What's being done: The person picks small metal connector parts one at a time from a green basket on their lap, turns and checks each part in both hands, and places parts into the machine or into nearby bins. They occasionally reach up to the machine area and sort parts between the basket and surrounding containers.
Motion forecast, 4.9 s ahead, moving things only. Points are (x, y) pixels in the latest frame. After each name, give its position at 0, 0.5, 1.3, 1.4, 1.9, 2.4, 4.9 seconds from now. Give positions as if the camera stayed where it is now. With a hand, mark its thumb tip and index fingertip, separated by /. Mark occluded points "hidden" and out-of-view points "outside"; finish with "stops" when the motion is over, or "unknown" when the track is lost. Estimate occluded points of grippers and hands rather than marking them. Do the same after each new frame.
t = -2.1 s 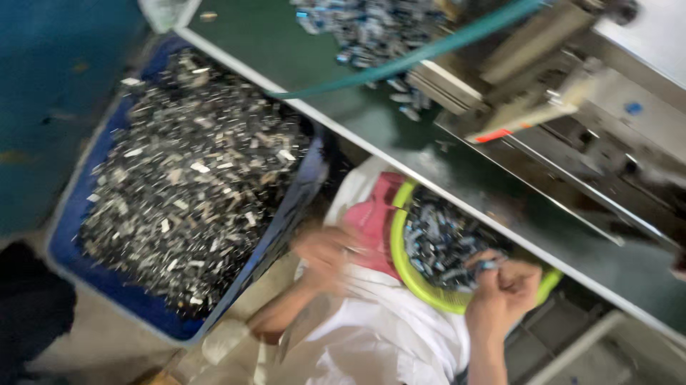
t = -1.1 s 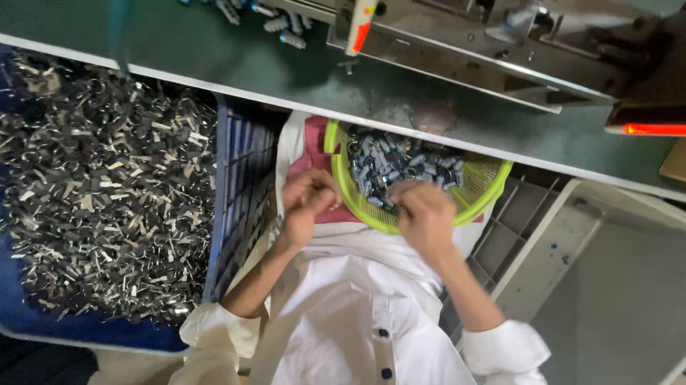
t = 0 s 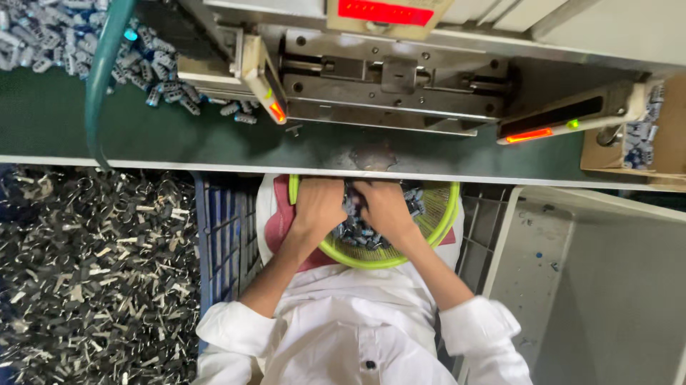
grey lock cylinder with blue cap: hidden hidden (384, 231) (384, 224) (401, 214) (395, 76) (403, 72)
left hand: (340, 202)/(339, 185) (350, 233)/(352, 212) (376, 231)/(364, 200) (375, 230)/(367, 212) (354, 239)/(360, 234) (345, 231)/(342, 234) outside
right hand: (361, 200)/(354, 180) (376, 212)/(376, 189) (385, 226)/(389, 217) (383, 226)/(396, 212) (396, 219)/(410, 216) (421, 81)/(417, 72) (357, 260)/(356, 256)

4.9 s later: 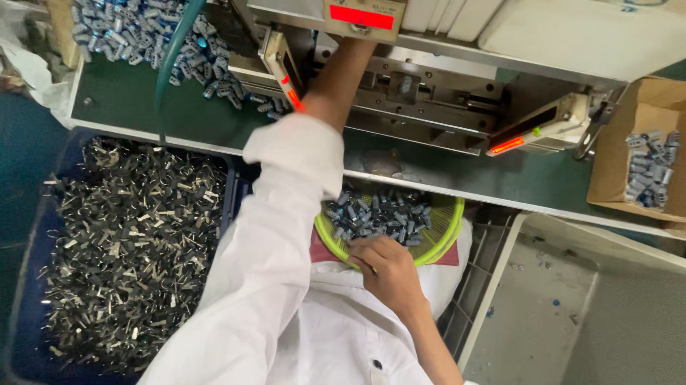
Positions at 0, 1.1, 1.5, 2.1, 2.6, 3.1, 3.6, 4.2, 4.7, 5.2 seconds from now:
grey lock cylinder with blue cap: hidden hidden hidden hidden (386, 241) (398, 245) (431, 107) (418, 97) (418, 97) hidden
grey lock cylinder with blue cap: hidden hidden hidden hidden hidden hidden hidden (354, 216) (368, 232) (424, 195)
left hand: (392, 26)/(385, 22) (368, 124)/(375, 106) (362, 110)/(374, 78) (340, 221)/(339, 216) (371, 241)/(368, 228) (348, 250)/(348, 243) (348, 251)/(340, 233) (347, 231)/(341, 217) (349, 234)/(347, 221) (272, 206)/(274, 194)
right hand: (355, 259)/(354, 253) (371, 261)/(363, 251) (380, 250)/(376, 244) (388, 225)/(382, 212) (390, 245)/(396, 235) (391, 245)/(403, 238) (439, 120)/(444, 112) (352, 222)/(364, 201) (373, 240)/(382, 229) (421, 187)/(438, 188)

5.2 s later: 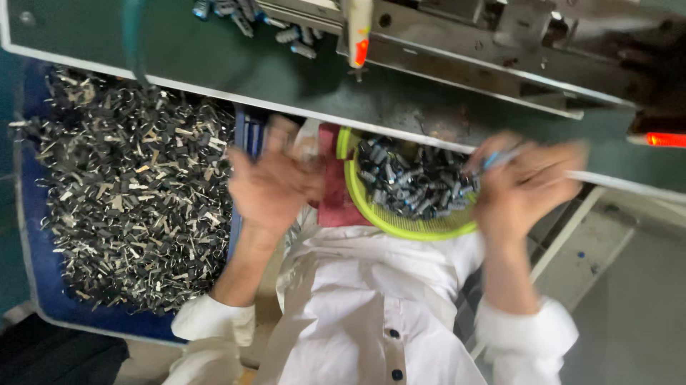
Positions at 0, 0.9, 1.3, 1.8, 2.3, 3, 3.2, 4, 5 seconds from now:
grey lock cylinder with blue cap: (496, 160) (515, 26) hidden hidden hidden hidden hidden hidden hidden
grey lock cylinder with blue cap: hidden hidden (412, 211) (431, 210) (431, 210) (404, 239) (401, 242) (563, 42) (529, 20)
black-headed key: hidden hidden (392, 208) (409, 214) (386, 215) hidden hidden hidden hidden
black-headed key: hidden hidden hidden hidden hidden hidden hidden (343, 196) (369, 206)
left hand: (298, 168)/(298, 150) (384, 165)/(390, 151) (383, 215)/(387, 201) (411, 219)/(418, 208) (378, 216)/(383, 209) (393, 231)/(401, 234) (388, 233)/(390, 239) (335, 203)/(358, 197) (388, 215)/(385, 200)
right hand: (493, 149)/(518, 155) (543, 47)/(531, 30) (413, 222)/(422, 197) (430, 210)/(440, 202) (424, 215)/(439, 199) (400, 240)/(423, 234) (399, 240)/(420, 242) (559, 59)/(576, 49) (404, 193)/(405, 184)

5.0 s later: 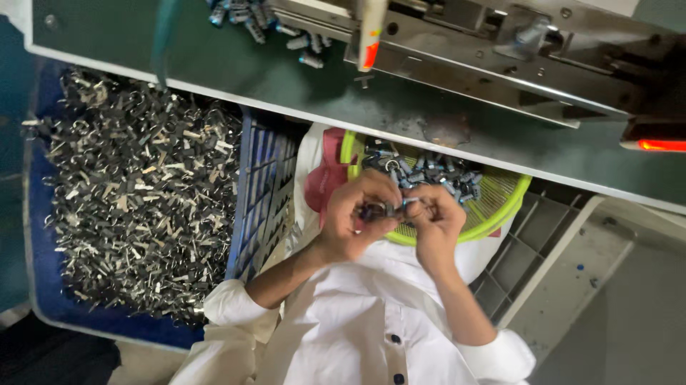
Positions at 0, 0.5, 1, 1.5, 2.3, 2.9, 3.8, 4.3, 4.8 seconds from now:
grey lock cylinder with blue cap: (405, 205) (418, 211) (538, 135) (522, 31) (518, 33) (518, 33) hidden hidden hidden
grey lock cylinder with blue cap: hidden hidden hidden hidden hidden (423, 214) (416, 237) (406, 222) (537, 27)
left hand: (391, 220)/(388, 205) (404, 216)/(400, 212) (376, 206)/(375, 192) (387, 150)/(385, 153) (381, 160)/(380, 159) (409, 216)/(407, 211) (404, 242)/(410, 232) (397, 218)/(389, 218) (362, 200)/(363, 182)
right hand: (407, 200)/(408, 191) (418, 210)/(440, 208) (529, 121)/(562, 136) (555, 51)/(544, 41) (411, 202)/(417, 185) (419, 213)/(442, 214) (416, 230)/(433, 230) (406, 219)/(422, 218) (562, 44)/(557, 41)

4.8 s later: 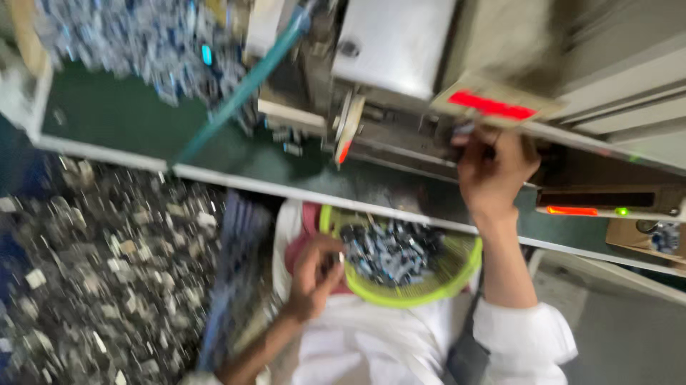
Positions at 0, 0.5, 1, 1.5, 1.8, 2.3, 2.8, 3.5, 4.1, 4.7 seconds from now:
grey lock cylinder with blue cap: hidden hidden (384, 268) (397, 258) (471, 201) (448, 131) (446, 130) (446, 130) hidden hidden
black-headed key: hidden hidden (359, 266) (306, 291) hidden hidden hidden hidden hidden hidden
black-headed key: hidden hidden hidden hidden hidden hidden hidden hidden (388, 283) (376, 304)
left hand: (340, 266)/(340, 249) (354, 277)/(357, 262) (367, 272)/(367, 261) (305, 279)/(312, 267) (272, 249)/(293, 233) (382, 246)/(381, 241) (400, 244)/(395, 240) (404, 262)/(402, 239) (392, 289)/(397, 280) (368, 292)/(376, 287)
right hand: (483, 140)/(478, 140) (394, 252)/(393, 233) (383, 270)/(382, 263) (395, 260)/(408, 258) (467, 205)/(489, 207) (469, 131)/(465, 137) (421, 251)/(423, 244) (408, 261)/(413, 240) (415, 281)/(425, 276) (414, 276)/(426, 265)

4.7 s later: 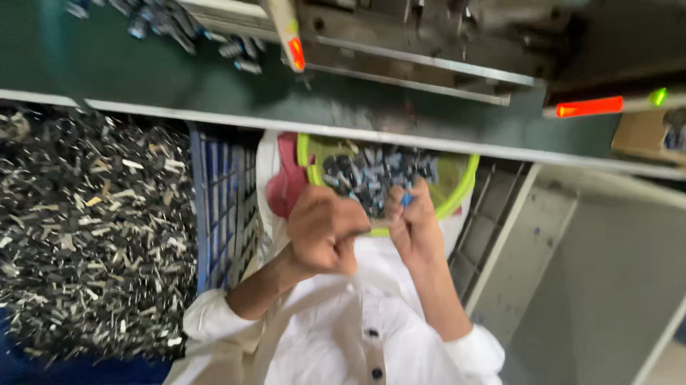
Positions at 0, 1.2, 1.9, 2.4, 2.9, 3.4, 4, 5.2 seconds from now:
grey lock cylinder with blue cap: (406, 199) (460, 19) hidden hidden hidden hidden hidden hidden
grey lock cylinder with blue cap: hidden (367, 194) (407, 183) hidden hidden hidden hidden hidden
left hand: (352, 220)/(359, 214) (356, 200)/(344, 185) (201, 186)/(208, 172) (358, 161)/(360, 156) (354, 171)/(364, 151) (340, 180)/(345, 176) (318, 182)/(325, 167) (334, 192)/(324, 175)
right hand: (403, 200)/(415, 187) (367, 202)/(381, 182) (419, 176)/(419, 180) (468, 16)/(475, 24) (482, 105)/(472, 84) (382, 169)/(374, 150) (426, 184)/(430, 179) (359, 176)/(353, 167)

